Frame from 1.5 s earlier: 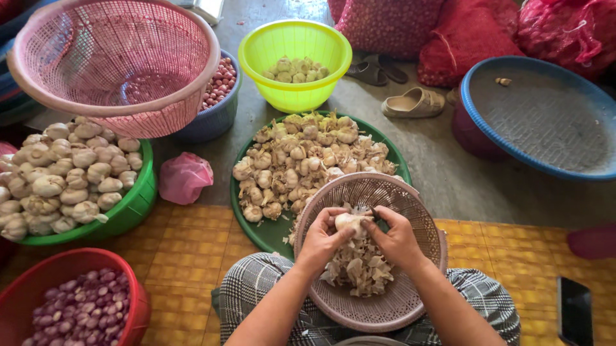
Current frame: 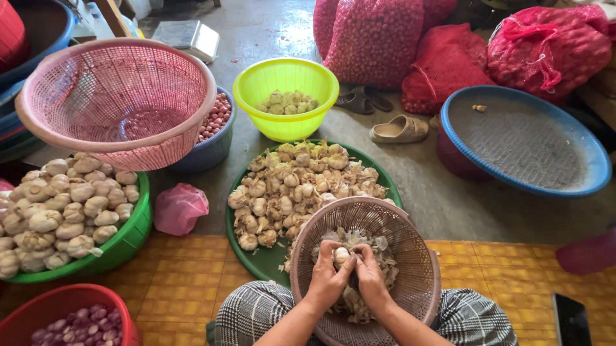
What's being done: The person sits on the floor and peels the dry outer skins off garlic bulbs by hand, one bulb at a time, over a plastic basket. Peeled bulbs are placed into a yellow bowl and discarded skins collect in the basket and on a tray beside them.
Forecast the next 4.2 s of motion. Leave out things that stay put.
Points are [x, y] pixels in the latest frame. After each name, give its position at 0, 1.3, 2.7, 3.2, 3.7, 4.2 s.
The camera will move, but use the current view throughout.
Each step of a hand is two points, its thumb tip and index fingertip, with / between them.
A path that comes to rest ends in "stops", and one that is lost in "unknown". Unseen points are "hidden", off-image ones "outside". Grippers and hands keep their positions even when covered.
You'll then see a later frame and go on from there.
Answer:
small garlic bulb: [341, 256] [340, 246] [340, 232] [336, 234] [334, 225] [335, 224]
left hand: [352, 259]/[339, 248] [349, 243]/[337, 239] [349, 229]/[342, 225] [329, 220]/[341, 226] [330, 222]/[329, 212] [336, 227]/[330, 214]
right hand: [356, 258]/[351, 251] [353, 239]/[350, 237] [353, 227]/[349, 221] [344, 239]/[347, 229] [356, 231]/[347, 212] [360, 227]/[353, 215]

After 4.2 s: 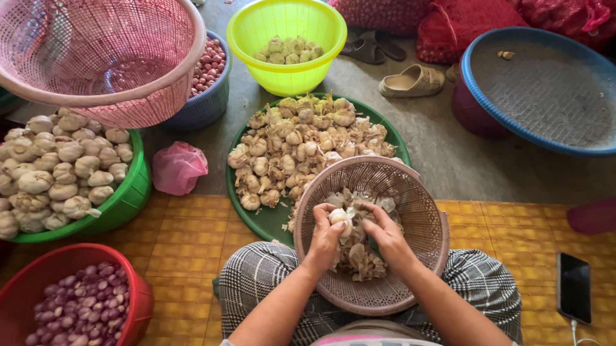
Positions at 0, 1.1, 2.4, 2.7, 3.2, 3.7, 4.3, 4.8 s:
small garlic bulb: [340, 220] [352, 219] [347, 221] [351, 227] [349, 227] [359, 227] [356, 240] [347, 226]
small green-handled knife: hidden hidden [367, 229] [377, 233] [378, 226] [380, 236] [372, 235] [365, 222]
left hand: [341, 224]/[335, 209] [356, 233]/[342, 207] [333, 211]/[341, 209] [338, 214]/[348, 212] [336, 214]/[345, 218] [345, 220]/[352, 228] [345, 220]/[346, 228] [331, 199]/[336, 190]
right hand: [366, 224]/[358, 211] [371, 216]/[363, 208] [368, 234]/[361, 216] [372, 219]/[365, 208] [365, 230]/[363, 208] [373, 220]/[363, 217] [364, 231]/[356, 220] [355, 215]/[347, 212]

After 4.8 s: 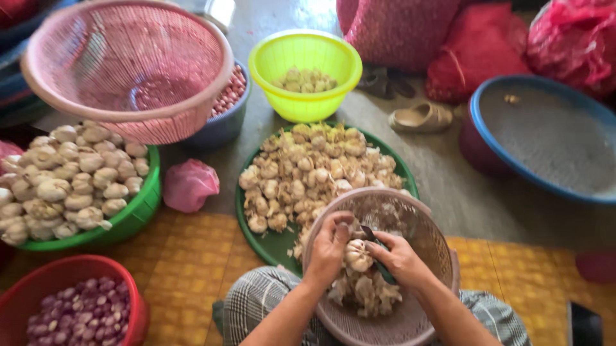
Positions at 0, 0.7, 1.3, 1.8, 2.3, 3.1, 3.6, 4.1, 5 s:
large garlic bulb: hidden hidden hidden [246, 209] [336, 259] [349, 279] [352, 280] [354, 269] [353, 278]
small green-handled knife: [376, 252] [355, 242] [337, 256] [340, 254] [369, 262] hidden hidden [394, 282] hidden
left hand: [344, 225]/[348, 217] [296, 201]/[301, 196] [257, 224]/[252, 211] [264, 196]/[243, 192] [325, 251]/[337, 245] [341, 263]/[349, 267] [354, 274]/[351, 271] [348, 270]/[351, 252] [356, 277]/[354, 263]
right hand: [366, 244]/[357, 240] [341, 243]/[336, 232] [323, 255]/[320, 249] [329, 260]/[324, 251] [349, 267]/[350, 253] [364, 287]/[363, 259] [364, 274]/[362, 264] [393, 259]/[381, 244] [380, 272]/[374, 258]

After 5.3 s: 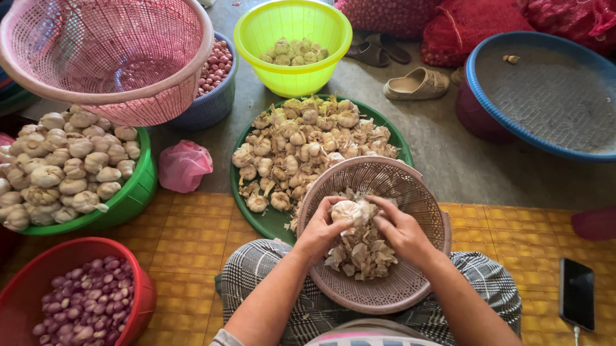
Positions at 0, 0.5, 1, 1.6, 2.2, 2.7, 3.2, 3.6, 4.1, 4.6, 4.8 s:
large garlic bulb: [348, 214] [349, 223] [352, 227] [354, 226] [351, 229] [360, 227] [358, 220] [355, 220] [350, 222] [354, 214] [346, 222]
small green-handled knife: hidden [366, 221] [396, 222] [400, 208] [370, 228] [388, 208] [381, 208] [378, 212] stops
left hand: [348, 221]/[346, 202] [350, 225]/[346, 213] [352, 230]/[360, 216] [360, 240]/[357, 214] [359, 234]/[359, 223] [358, 234]/[363, 212] [359, 224]/[358, 205] [368, 233]/[352, 209] [358, 227]/[356, 217] [349, 211]/[353, 207] [342, 209]/[344, 211]
right hand: [377, 221]/[368, 200] [369, 223]/[362, 210] [379, 227]/[379, 198] [393, 210]/[394, 194] [362, 229]/[358, 209] [377, 208]/[378, 196] [366, 211]/[361, 203] [361, 215]/[368, 191] [363, 218]/[361, 200] [362, 217]/[359, 210] [348, 222]/[350, 214]

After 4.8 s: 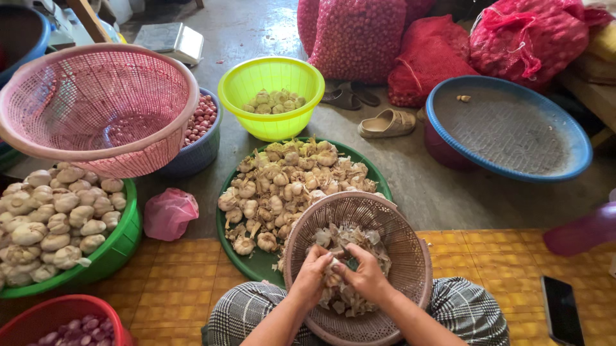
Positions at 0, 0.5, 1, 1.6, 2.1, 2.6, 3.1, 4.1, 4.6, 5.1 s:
large garlic bulb: [333, 264] [339, 263] [345, 260] [346, 266] [344, 267] [344, 271] [346, 274] [346, 274] [342, 263] [347, 270]
left hand: [329, 252]/[331, 253] [351, 274]/[339, 256] [352, 270]/[346, 253] [354, 276]/[345, 258] [357, 283]/[341, 256] [351, 288]/[342, 259] [354, 292]/[342, 261] [349, 296]/[346, 265] [352, 286]/[339, 255] [334, 254]/[341, 254]
right hand: [334, 265]/[337, 257] [345, 264]/[344, 248] [356, 247]/[356, 249] [357, 248]/[359, 231] [348, 251]/[352, 240] [350, 267]/[349, 259] [349, 266]/[349, 262] [353, 269]/[343, 255] [350, 272]/[344, 259] [345, 277]/[345, 258]

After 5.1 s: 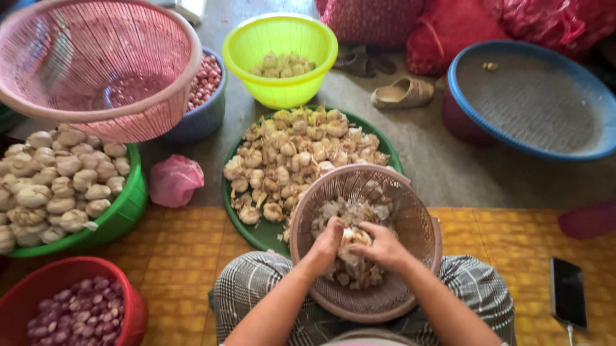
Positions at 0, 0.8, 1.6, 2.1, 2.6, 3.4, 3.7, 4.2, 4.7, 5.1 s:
large garlic bulb: [353, 241] [346, 236] [340, 255] [351, 239] [356, 243] [355, 243] [356, 247] [340, 230] [336, 231] [345, 230]
left hand: [341, 225]/[348, 225] [338, 221]/[342, 224] [342, 227]/[349, 236] [358, 253]/[344, 220] [357, 254]/[353, 230] [358, 257]/[355, 229] [361, 256]/[352, 229] [330, 219]/[338, 221] [324, 216]/[336, 221] [340, 226]/[337, 224]
right hand: [351, 248]/[351, 229] [339, 245]/[346, 240] [358, 264]/[364, 258] [359, 235]/[358, 236] [360, 220]/[357, 218] [365, 223]/[360, 219] [353, 230]/[352, 231] [377, 241]/[379, 226] [376, 248]/[378, 209] [385, 240]/[382, 205]

